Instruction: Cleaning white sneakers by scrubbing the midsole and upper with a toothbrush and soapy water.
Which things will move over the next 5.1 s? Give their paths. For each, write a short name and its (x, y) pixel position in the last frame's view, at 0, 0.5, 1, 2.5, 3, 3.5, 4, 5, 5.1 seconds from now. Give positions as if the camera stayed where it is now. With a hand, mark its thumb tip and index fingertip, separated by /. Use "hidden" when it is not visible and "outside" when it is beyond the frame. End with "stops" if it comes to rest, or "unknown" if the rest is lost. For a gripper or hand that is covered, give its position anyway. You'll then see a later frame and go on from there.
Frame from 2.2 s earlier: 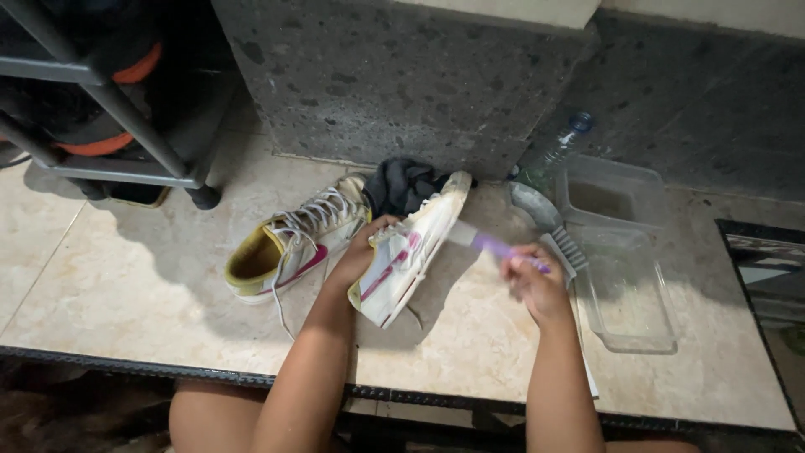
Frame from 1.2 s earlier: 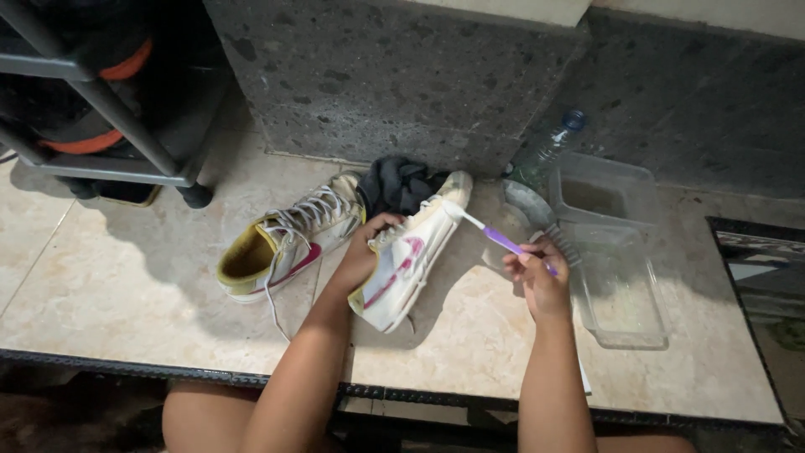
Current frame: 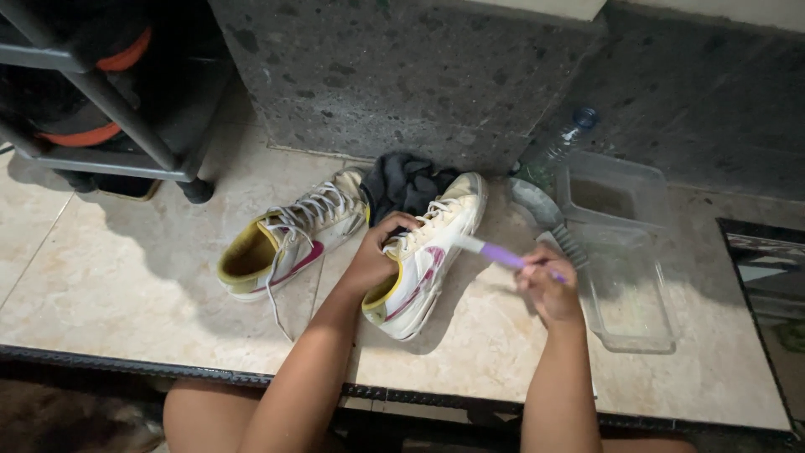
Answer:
purple and white toothbrush: (502, 255) (498, 249) (496, 251) (472, 268) (476, 267) (472, 261) (461, 273) (499, 238) (482, 272)
left hand: (426, 263)/(418, 232) (422, 255)/(412, 233) (424, 254)/(410, 234) (423, 253)/(411, 234) (423, 252)/(411, 234) (421, 253)/(410, 234) (424, 254)/(412, 233) (412, 240)/(404, 221) (409, 237)/(401, 219)
right hand: (525, 269)/(529, 265) (519, 263)/(520, 256) (519, 263)/(519, 258) (498, 278)/(497, 268) (500, 274)/(500, 269) (498, 271)/(502, 265) (486, 281)/(491, 275) (518, 254)/(525, 249) (502, 278)/(511, 269)

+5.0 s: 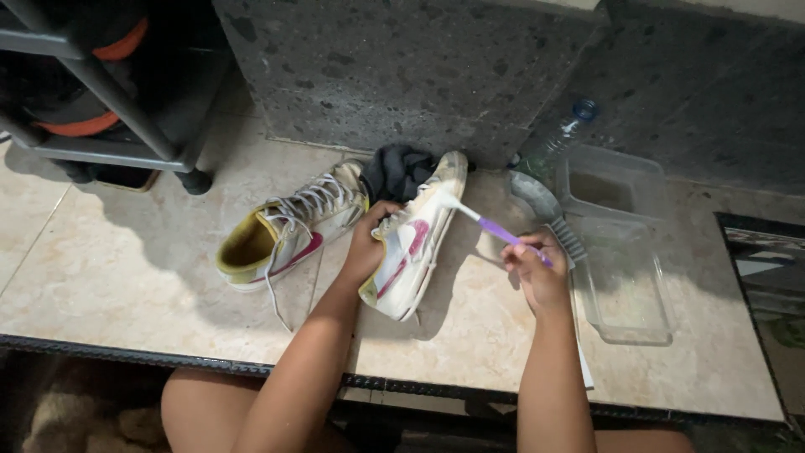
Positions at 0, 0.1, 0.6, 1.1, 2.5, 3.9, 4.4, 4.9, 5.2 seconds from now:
purple and white toothbrush: (497, 230) (480, 264) (474, 261) (479, 255) (471, 256) (484, 249) (483, 232) (476, 263) (479, 247)
left hand: (411, 232)/(402, 213) (407, 229)/(399, 211) (387, 220)/(391, 208) (392, 224)/(393, 208) (391, 225)/(395, 208) (392, 223)/(396, 208) (401, 227)/(398, 210) (410, 231)/(405, 212) (390, 228)/(396, 207)
right hand: (516, 246)/(523, 241) (500, 270)/(509, 262) (496, 270)/(503, 265) (502, 266)/(509, 260) (499, 264)/(509, 262) (509, 257)/(514, 255) (507, 251)/(507, 244) (505, 268)/(505, 264) (510, 261)/(492, 248)

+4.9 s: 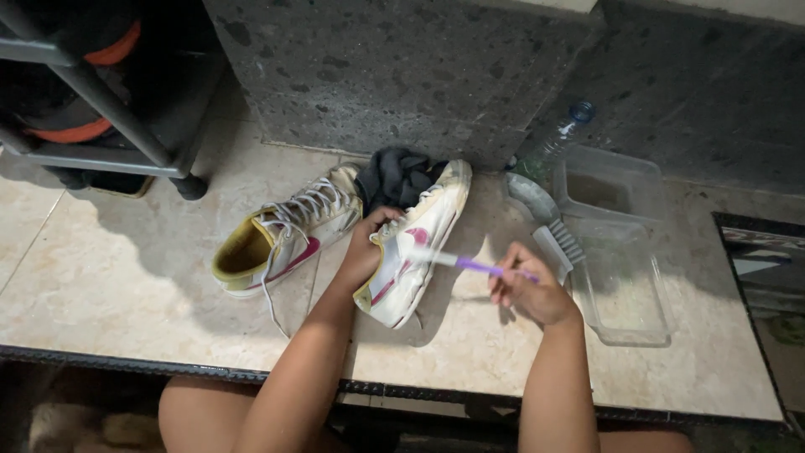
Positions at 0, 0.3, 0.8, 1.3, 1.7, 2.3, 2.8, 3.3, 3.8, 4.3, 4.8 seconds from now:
white sneaker with pink swoosh: (413, 245) (402, 239) (404, 241) (401, 237) (396, 222) (408, 235) (421, 236) stops
purple and white toothbrush: (474, 266) (477, 250) (480, 246) (475, 249) (464, 241) (501, 248) (464, 295) (478, 282) (484, 254) (478, 256) (452, 278)
left hand: (408, 234)/(402, 215) (388, 231)/(394, 210) (388, 230)/(392, 212) (385, 226)/(391, 211) (382, 221)/(387, 207) (390, 240)/(396, 210) (412, 235)/(405, 215) (412, 229)/(402, 215) (412, 230)/(401, 216) (415, 234)/(404, 218) (418, 234)/(405, 219)
right hand: (504, 270)/(504, 266) (509, 263)/(490, 250) (513, 258)/(494, 250) (502, 258)/(490, 248) (496, 254)/(480, 244) (525, 246)/(527, 250) (480, 286)/(481, 285) (496, 267)/(501, 270) (506, 247)/(509, 251) (503, 248)/(503, 252) (472, 260)/(465, 263)

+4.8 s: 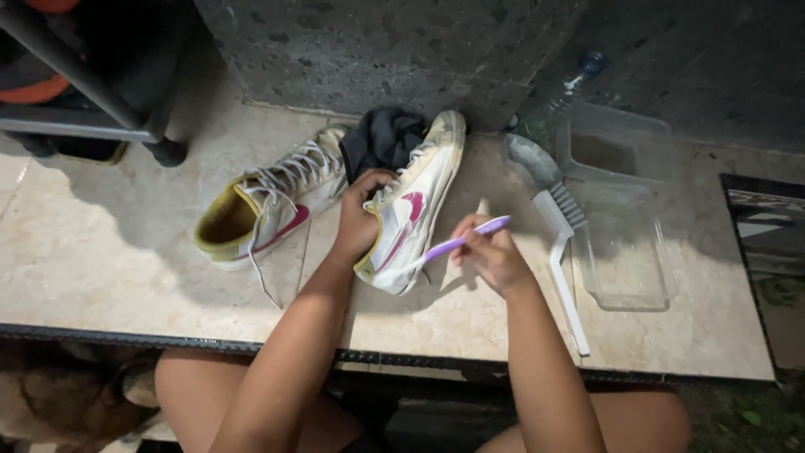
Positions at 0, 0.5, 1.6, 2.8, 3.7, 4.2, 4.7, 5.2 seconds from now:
purple and white toothbrush: (445, 248) (440, 241) (467, 225) (462, 222) (475, 204) (487, 204) (471, 221) (469, 228)
left hand: (409, 203)/(395, 187) (410, 203)/(395, 188) (408, 205)/(397, 186) (399, 196)/(391, 179) (402, 197)/(392, 181) (409, 208)/(407, 193) (404, 203)/(402, 189) (384, 194)/(388, 177)
right hand: (466, 229)/(459, 232) (464, 218)/(451, 226) (498, 207)/(490, 210) (488, 213)/(478, 212) (504, 202)/(491, 200) (516, 199)/(505, 199) (502, 211)/(493, 213) (497, 215)/(486, 217)

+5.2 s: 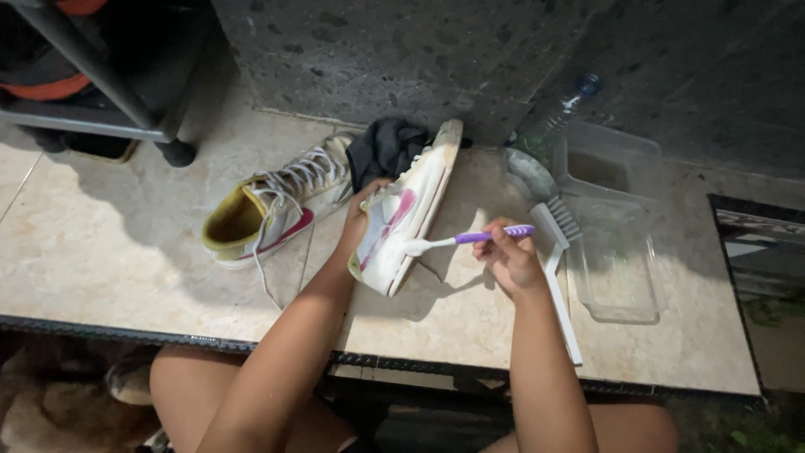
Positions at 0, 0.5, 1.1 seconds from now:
white sneaker with pink swoosh: (406, 211) (405, 210) (421, 228)
purple and white toothbrush: (469, 238) (479, 209) (511, 206)
left hand: (389, 202)/(393, 185) (389, 202)/(394, 187) (412, 221)/(410, 201)
right hand: (497, 226)/(486, 228) (502, 216)/(494, 207) (539, 210)/(526, 206)

